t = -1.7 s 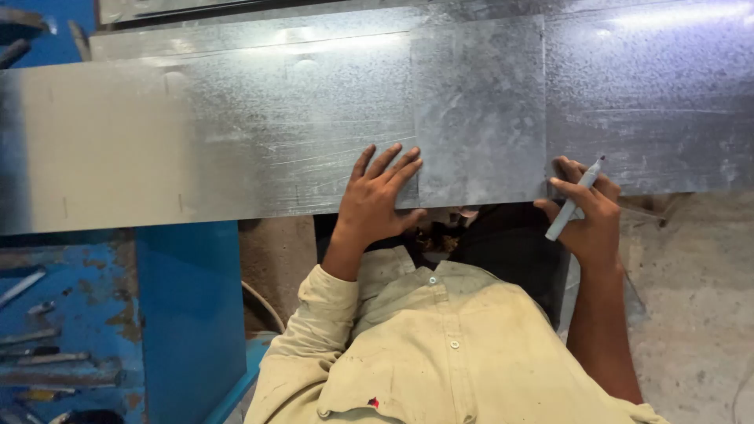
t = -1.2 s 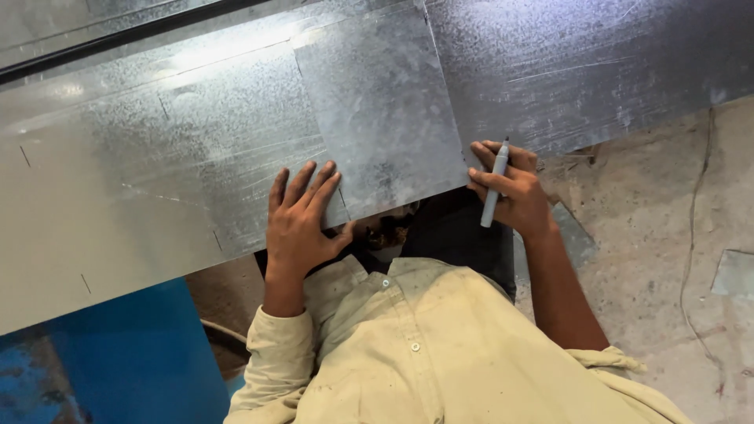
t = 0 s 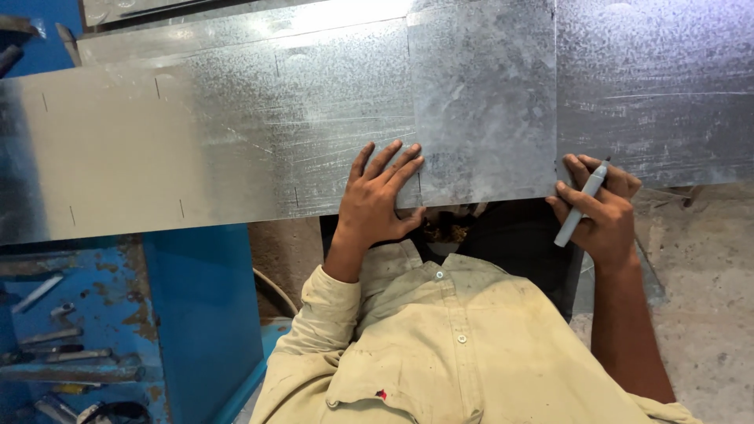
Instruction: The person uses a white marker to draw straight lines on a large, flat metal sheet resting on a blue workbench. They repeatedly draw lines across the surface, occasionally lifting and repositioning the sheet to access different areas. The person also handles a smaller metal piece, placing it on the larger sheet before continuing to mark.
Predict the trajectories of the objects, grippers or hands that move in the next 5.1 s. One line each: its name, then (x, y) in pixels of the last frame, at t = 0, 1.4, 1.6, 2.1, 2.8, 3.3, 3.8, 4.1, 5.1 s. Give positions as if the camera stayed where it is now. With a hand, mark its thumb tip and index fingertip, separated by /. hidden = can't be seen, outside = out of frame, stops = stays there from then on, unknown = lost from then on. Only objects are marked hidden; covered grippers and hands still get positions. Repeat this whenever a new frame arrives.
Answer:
grey-white marker pen: (581, 204) (570, 202) (569, 201) (649, 137) (599, 43) (617, 25) (616, 200) (605, 187) (728, 194)
small rectangular metal template: (485, 102) (506, 101) (506, 99) (538, 102) (519, 103) (516, 106) (519, 96) (506, 94) (552, 126)
long galvanized metal strip: (584, 94) (584, 94) (584, 94) (584, 94) (584, 94) (584, 94) (584, 94) (584, 94) (622, 103)
left hand: (420, 204)/(420, 159) (418, 203)/(418, 159) (417, 202)/(416, 158) (455, 197)/(444, 128) (506, 209)/(531, 141) (510, 209)/(532, 141) (511, 205)/(533, 138) (509, 200)/(531, 129) (383, 222)/(397, 225)
right hand: (546, 197)/(557, 187) (538, 199)/(550, 186) (539, 196)/(549, 187) (652, 117)/(619, 99) (579, 22)/(578, 27) (593, 15)/(588, 21) (596, 171)/(594, 174) (585, 159)/(589, 163) (721, 199)/(707, 170)

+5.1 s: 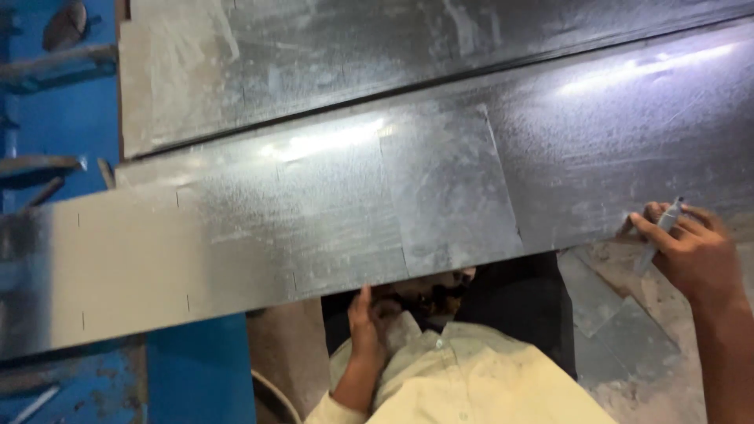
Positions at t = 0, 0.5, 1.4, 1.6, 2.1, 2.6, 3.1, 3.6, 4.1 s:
grey-white marker pen: (660, 232) (614, 240) (522, 257) (495, 249) (506, 243) (515, 230) stops
small rectangular metal template: (450, 191) (450, 191) (450, 191) (339, 210) (440, 187) (423, 171) stops
long galvanized metal strip: (542, 168) (569, 173) (438, 183) (362, 183) stops
left hand: (366, 289)/(380, 291) (403, 257)/(417, 271) (280, 250)/(262, 246) (336, 199)/(291, 194) (394, 257)/(369, 211) (401, 269)/(375, 212) (397, 256)/(384, 219) stops
right hand: (657, 236)/(636, 213) (576, 198)/(557, 189) (495, 252)/(509, 248) (468, 246)/(479, 239) (484, 277)/(479, 227) (481, 251)/(490, 212) (476, 241)/(495, 221) stops

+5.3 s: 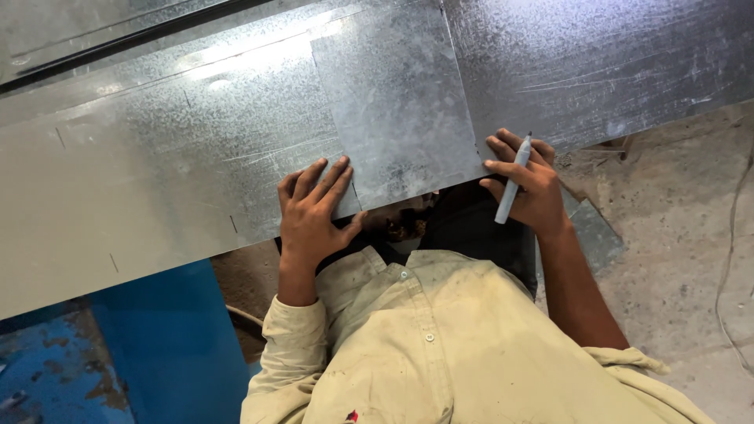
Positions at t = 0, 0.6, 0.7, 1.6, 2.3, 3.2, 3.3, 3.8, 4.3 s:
grey-white marker pen: (514, 179) (497, 17) (491, 14) (496, 15) (517, 155) (559, 135) (563, 133) (585, 123) (489, 164)
long galvanized metal strip: (318, 132) (318, 132) (318, 132) (318, 132) (318, 132) (332, 133) (330, 132) (424, 100) (375, 117)
left hand: (362, 210)/(348, 170) (415, 210)/(394, 150) (429, 211)/(418, 150) (431, 195)/(434, 143) (432, 187)/(433, 140) (319, 222)/(338, 227) (321, 215)/(340, 228) (256, 230)/(272, 241) (180, 260)/(209, 271)
right hand: (480, 181)/(487, 164) (466, 15)/(467, 14) (463, 10)/(464, 10) (469, 11)/(472, 16) (494, 138)/(494, 136) (660, 72)/(657, 69) (642, 75)/(635, 78) (569, 102)/(584, 91) (467, 154)/(476, 133)

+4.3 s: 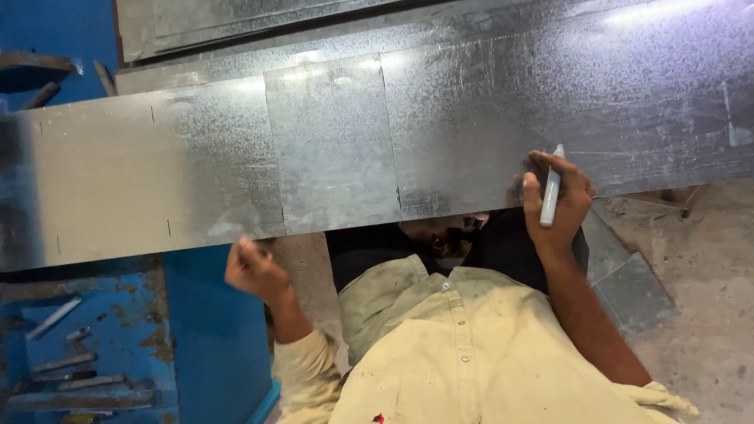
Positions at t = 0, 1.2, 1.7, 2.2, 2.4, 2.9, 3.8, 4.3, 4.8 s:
grey-white marker pen: (551, 188) (507, 200) (507, 195) (505, 200) (504, 202) (469, 174) (479, 183) (480, 177) (484, 180)
small rectangular metal template: (332, 144) (452, 116) (455, 119) (452, 126) (449, 125) (397, 130) (429, 111) stops
long galvanized metal strip: (448, 127) (290, 120) stops
left hand: (241, 236)/(262, 250) (398, 227)/(382, 161) (399, 219)/(387, 162) (400, 219)/(387, 163) (398, 221)/(385, 164) (424, 203)/(410, 154) (376, 205)/(369, 156) stops
right hand: (530, 175)/(542, 156) (469, 212)/(490, 178) (470, 206)/(493, 174) (472, 205)/(494, 177) (471, 207)/(494, 176) (474, 167)/(458, 168) (446, 185)/(468, 157) (445, 188)/(467, 158) (452, 187)/(470, 164)

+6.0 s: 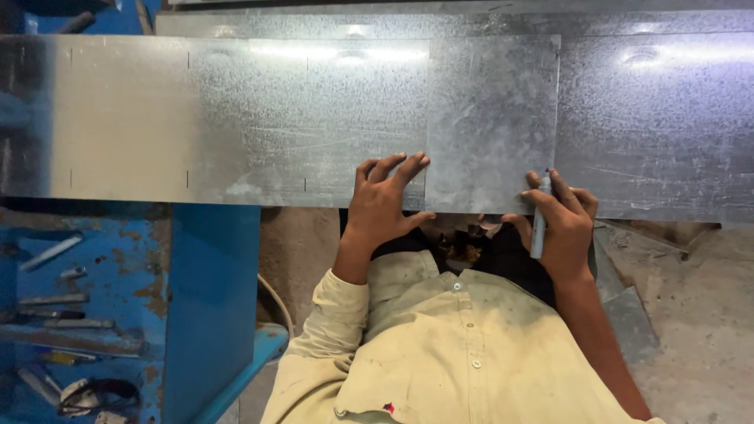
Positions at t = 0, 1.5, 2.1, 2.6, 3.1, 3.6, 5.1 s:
grey-white marker pen: (541, 216) (540, 222) (539, 218) (539, 220) (543, 219) (569, 218) (572, 228)
right hand: (506, 211)/(530, 196) (508, 210)/(532, 205) (503, 206)/(531, 202) (504, 207)/(532, 202) (504, 207)/(534, 199) (523, 217)/(557, 192) (532, 217)/(549, 216)

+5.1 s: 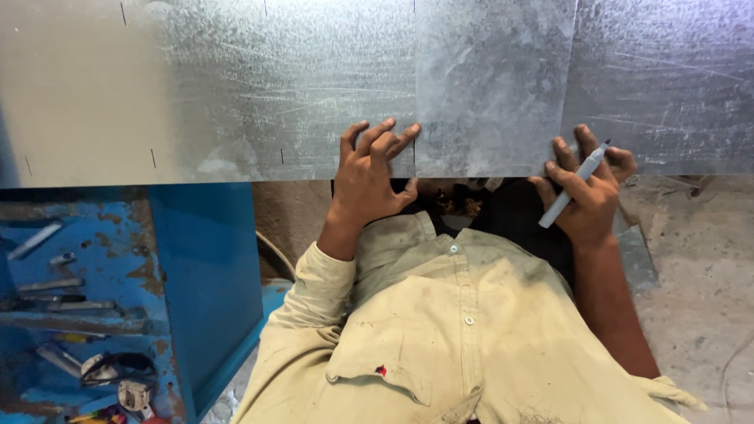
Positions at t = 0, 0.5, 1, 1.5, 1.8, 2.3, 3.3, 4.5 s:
grey-white marker pen: (574, 185) (573, 186) (572, 182) (575, 183) (571, 182) (574, 181) (670, 115) (615, 11)
small rectangular metal template: (492, 78) (494, 76) (489, 77) (474, 75) (471, 74) (476, 75) (485, 74) (488, 83)
left hand: (416, 175)/(411, 126) (419, 174)/(402, 123) (416, 174)/(402, 126) (409, 175)/(405, 124) (406, 174)/(402, 124) (409, 172)/(404, 123) (502, 181)/(489, 98) (508, 189)/(527, 111)
right hand: (532, 176)/(549, 174) (532, 175)/(548, 174) (529, 174)/(547, 170) (543, 177)/(548, 166) (538, 171)/(542, 166) (540, 171)/(546, 165) (680, 81)/(645, 81) outside

